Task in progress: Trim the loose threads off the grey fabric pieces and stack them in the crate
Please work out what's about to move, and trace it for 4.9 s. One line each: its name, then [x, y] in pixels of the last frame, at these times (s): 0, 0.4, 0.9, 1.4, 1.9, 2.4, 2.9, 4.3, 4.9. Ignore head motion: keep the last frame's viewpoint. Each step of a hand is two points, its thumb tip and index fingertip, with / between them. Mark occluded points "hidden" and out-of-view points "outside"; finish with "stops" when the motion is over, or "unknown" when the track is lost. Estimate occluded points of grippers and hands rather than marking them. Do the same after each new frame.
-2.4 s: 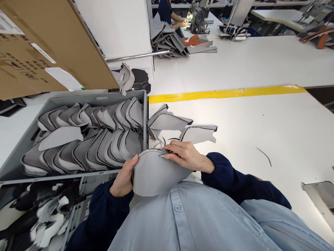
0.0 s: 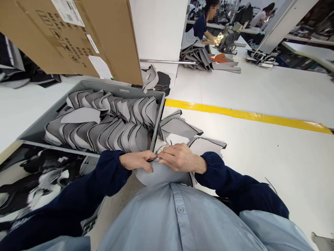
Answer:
grey fabric piece: [163, 174] [161, 168] [161, 173] [160, 171] [153, 155] [78, 110] [88, 117] stops
grey fabric piece: [208, 146] [208, 146] [208, 146] [208, 146] [208, 146] [208, 146] [200, 142] [173, 171] [176, 172]
blue thread snips: [159, 160] [175, 151] [171, 153] [167, 152] [187, 146] [182, 153] [204, 141] [181, 153] [181, 156]
left hand: [153, 173]/[153, 170] [154, 152]/[153, 157] [155, 155]/[148, 163] [154, 154]/[149, 163] [134, 147]/[141, 146] [49, 105]/[47, 100] [124, 131]/[125, 127] [162, 157]/[154, 169] [165, 157]/[153, 167]
right hand: [159, 162]/[160, 158] [174, 153]/[172, 145] [170, 156]/[169, 149] [167, 155]/[165, 150] [184, 141]/[185, 144] [181, 153]/[180, 153] [200, 140]/[200, 143] [178, 158]/[175, 145] [182, 160]/[178, 153]

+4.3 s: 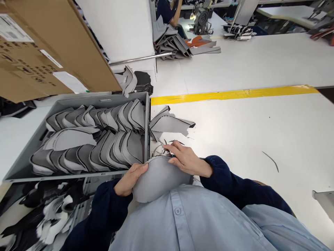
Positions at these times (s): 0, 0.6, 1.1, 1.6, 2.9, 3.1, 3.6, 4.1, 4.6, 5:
grey fabric piece: [159, 179] [161, 180] [165, 176] [163, 178] [162, 181] [163, 181] [164, 182] stops
blue thread snips: [169, 154] [169, 158] [167, 156] [166, 160] [165, 161] [166, 160] [163, 162] [165, 161] [164, 163] [161, 163]
left hand: [150, 164]/[146, 178] [151, 165]/[143, 177] [153, 171]/[160, 157] [149, 176]/[162, 168] [148, 174]/[164, 166] [147, 175]/[163, 167] [149, 177]/[164, 168] [149, 175]/[164, 164] [152, 176]/[166, 169] [152, 164]/[167, 171]
right hand: [166, 161]/[162, 147] [170, 163]/[166, 155] [168, 161]/[165, 154] [165, 163]/[164, 153] [166, 164]/[165, 154] [166, 163]/[167, 154] [163, 166]/[163, 156] [165, 164]/[165, 155] [164, 169]/[163, 157] [162, 168]/[161, 159]

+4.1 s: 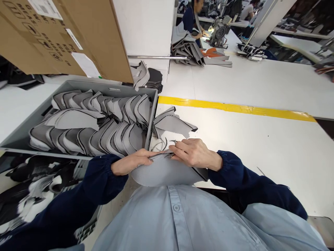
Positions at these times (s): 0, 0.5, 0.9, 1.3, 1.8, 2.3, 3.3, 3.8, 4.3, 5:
grey fabric piece: [166, 172] [167, 174] [168, 173] [168, 175] [166, 169] [169, 174] [94, 115] stops
grey fabric piece: [175, 124] [175, 124] [175, 124] [175, 124] [175, 124] [175, 124] [170, 128] [174, 162] [152, 175] [154, 175]
blue thread snips: [170, 154] [170, 156] [167, 155] [162, 160] [166, 139] [160, 157] [177, 151] [185, 148] [171, 154] [166, 154]
left hand: [153, 164]/[168, 157] [156, 165]/[169, 162] [160, 152]/[171, 164] [155, 139]/[165, 169] [148, 134]/[161, 161] [153, 172]/[160, 162] [133, 135]/[133, 123] [151, 145]/[158, 136] [145, 154]/[133, 169] [143, 154]/[139, 167]
right hand: [170, 157]/[171, 148] [169, 160]/[169, 150] [167, 160]/[167, 151] [162, 165]/[163, 154] [166, 140]/[162, 139] [155, 160]/[152, 158] [178, 126]/[178, 125] [179, 149]/[181, 153] [167, 158]/[167, 153] [165, 158]/[166, 152]

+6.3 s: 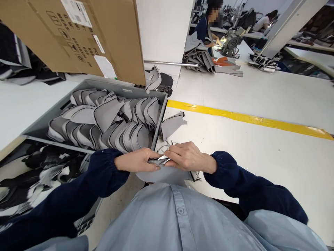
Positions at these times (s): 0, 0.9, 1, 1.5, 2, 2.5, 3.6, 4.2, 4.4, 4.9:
grey fabric piece: [164, 174] [122, 129] stops
grey fabric piece: [172, 125] [172, 125] [172, 125] [167, 136] [175, 160] [159, 183] [163, 175] [167, 173] [166, 175] [165, 177]
blue thread snips: [165, 160] [179, 134] [176, 133] [175, 138] [174, 146] [173, 159] [173, 156] [167, 159] [167, 159] [164, 160]
left hand: [159, 169]/[160, 171] [106, 127]/[105, 119] [104, 131]/[102, 120] [145, 163]/[142, 151] [163, 158]/[167, 146] [148, 164]/[142, 176] [154, 158]/[147, 170] [156, 168]/[165, 158] [156, 170]/[166, 162] [153, 175]/[163, 172]
right hand: [165, 165]/[167, 155] [178, 136]/[179, 132] [178, 135]/[178, 135] [169, 125]/[166, 128] [184, 150]/[175, 150] [167, 166]/[166, 152] [172, 160]/[167, 153] [168, 162]/[166, 154] [168, 162]/[168, 156] [165, 163]/[165, 156]

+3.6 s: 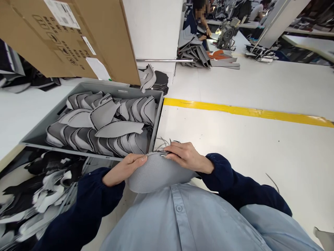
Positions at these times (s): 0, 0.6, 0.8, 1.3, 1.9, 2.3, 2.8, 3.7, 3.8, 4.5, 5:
grey fabric piece: [158, 174] [164, 171] [163, 173] [163, 174] [161, 174] [150, 154] [128, 133] [134, 123] [128, 125] stops
blue thread snips: [166, 154] [163, 156] [165, 156] [163, 157] [154, 161] [169, 129] [183, 152] hidden hidden [225, 158] [225, 158]
bunch of grey fabric trimmings: [164, 144] [164, 144] [164, 144] [164, 144] [164, 144] [164, 144] [164, 144] [169, 156] [169, 156] [169, 155] [177, 153]
left hand: [149, 157]/[143, 169] [152, 167]/[161, 157] [151, 168]/[162, 161] [149, 174]/[160, 170] [144, 177]/[149, 170] [130, 149]/[139, 140] [115, 129]/[111, 122] [138, 128]/[136, 121] [141, 138]/[142, 126] [172, 169]/[164, 157] [170, 164]/[164, 154]
right hand: [167, 158]/[162, 152] [163, 160]/[162, 152] [163, 160]/[164, 154] [161, 162]/[161, 154] [152, 165]/[152, 159] [164, 132]/[159, 124] [174, 152]/[175, 148] [185, 169]/[182, 159] [191, 167]/[189, 158] [174, 152]/[179, 144] [191, 158]/[198, 151]

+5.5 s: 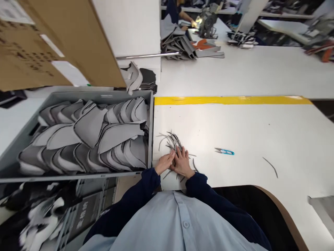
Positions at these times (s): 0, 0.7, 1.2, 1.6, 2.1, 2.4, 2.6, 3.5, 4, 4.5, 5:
bunch of grey fabric trimmings: [175, 150] [194, 156] [190, 160] [201, 165] [189, 149] [188, 147] [200, 154] outside hidden hidden hidden
left hand: [174, 154]/[176, 155] [173, 144]/[174, 139] [180, 175]/[178, 156] [183, 165]/[181, 149] [187, 154]/[188, 147] unknown
right hand: [171, 163]/[172, 150] [197, 156]/[193, 152] [195, 157]/[191, 153] [207, 165]/[203, 160] [188, 155]/[186, 149] [186, 149]/[183, 148] [196, 155]/[194, 153] outside outside [247, 236]/[253, 228] [276, 168]/[279, 164]

